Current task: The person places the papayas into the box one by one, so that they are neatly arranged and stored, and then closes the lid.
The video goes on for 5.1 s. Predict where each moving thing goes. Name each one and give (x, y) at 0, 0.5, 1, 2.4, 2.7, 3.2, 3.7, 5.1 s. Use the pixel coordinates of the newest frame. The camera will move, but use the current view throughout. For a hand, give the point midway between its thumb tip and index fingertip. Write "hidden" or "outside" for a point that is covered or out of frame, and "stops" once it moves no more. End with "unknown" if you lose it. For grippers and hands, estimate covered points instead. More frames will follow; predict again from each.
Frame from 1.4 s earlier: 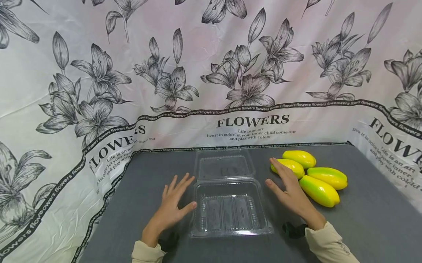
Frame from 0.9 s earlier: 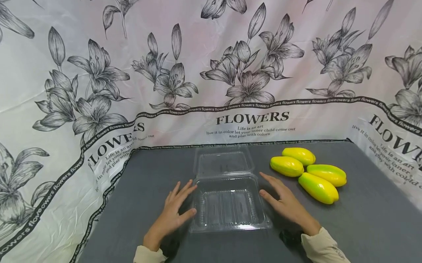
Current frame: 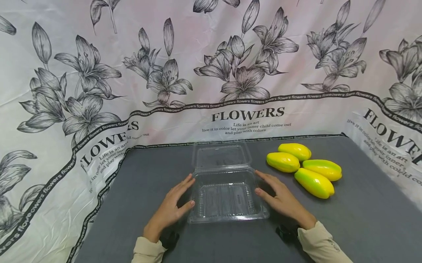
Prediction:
yellow-green papaya: (315, 183) (315, 183) (315, 183) (310, 183) (306, 183) (297, 181) (281, 177) (254, 171)
right hand: (259, 180) (280, 170) (305, 172) (307, 180) (305, 179) (296, 177) (282, 174) (257, 170)

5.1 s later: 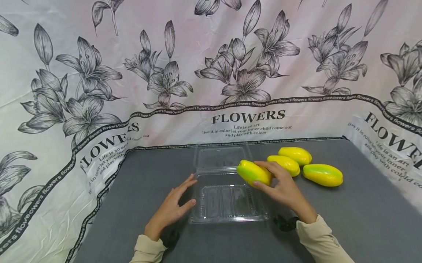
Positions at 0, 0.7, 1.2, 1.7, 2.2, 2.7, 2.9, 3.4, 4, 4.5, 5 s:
yellow-green papaya: (255, 174) (237, 178) (223, 181) (215, 183) (211, 185) stops
right hand: (257, 173) (240, 177) (225, 181) (216, 182) (213, 183) (213, 182) (213, 183) (214, 184) (215, 184) (217, 183) (223, 184)

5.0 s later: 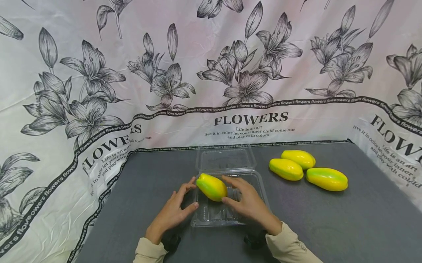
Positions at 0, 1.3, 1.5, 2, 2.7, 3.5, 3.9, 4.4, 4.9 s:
right hand: (225, 187) (254, 177) (258, 176) (270, 171) (283, 163) (287, 163) (287, 161) (287, 163) (284, 166)

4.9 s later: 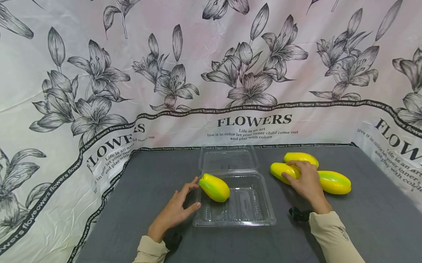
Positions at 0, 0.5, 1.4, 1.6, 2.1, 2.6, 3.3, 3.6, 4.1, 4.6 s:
yellow-green papaya: (286, 173) (287, 174) (284, 174) (284, 175) (284, 173) (283, 169) (281, 168) (280, 168) (278, 167) (274, 167)
right hand: (287, 168) (288, 168) (285, 169) (285, 170) (285, 168) (284, 165) (282, 163) (282, 163) (279, 162) (276, 162)

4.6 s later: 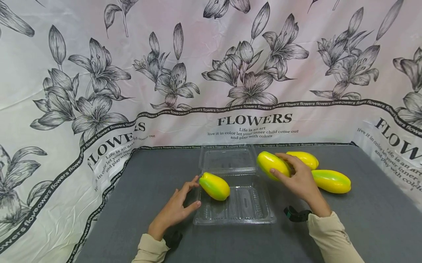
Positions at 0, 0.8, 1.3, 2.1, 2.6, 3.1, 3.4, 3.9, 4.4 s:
yellow-green papaya: (274, 166) (261, 170) (254, 174) (242, 181) (231, 190) (221, 198) (217, 202) (216, 206) (216, 206)
right hand: (276, 161) (264, 166) (255, 170) (244, 178) (233, 187) (223, 196) (220, 200) (219, 202) (219, 204)

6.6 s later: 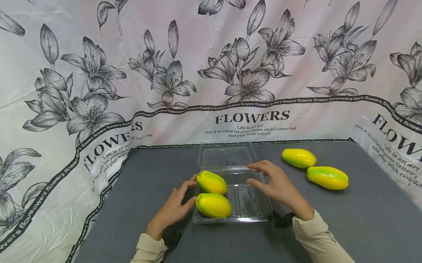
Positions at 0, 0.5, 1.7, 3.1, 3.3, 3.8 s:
right hand: (250, 174) (259, 169) (284, 156) (294, 151) stops

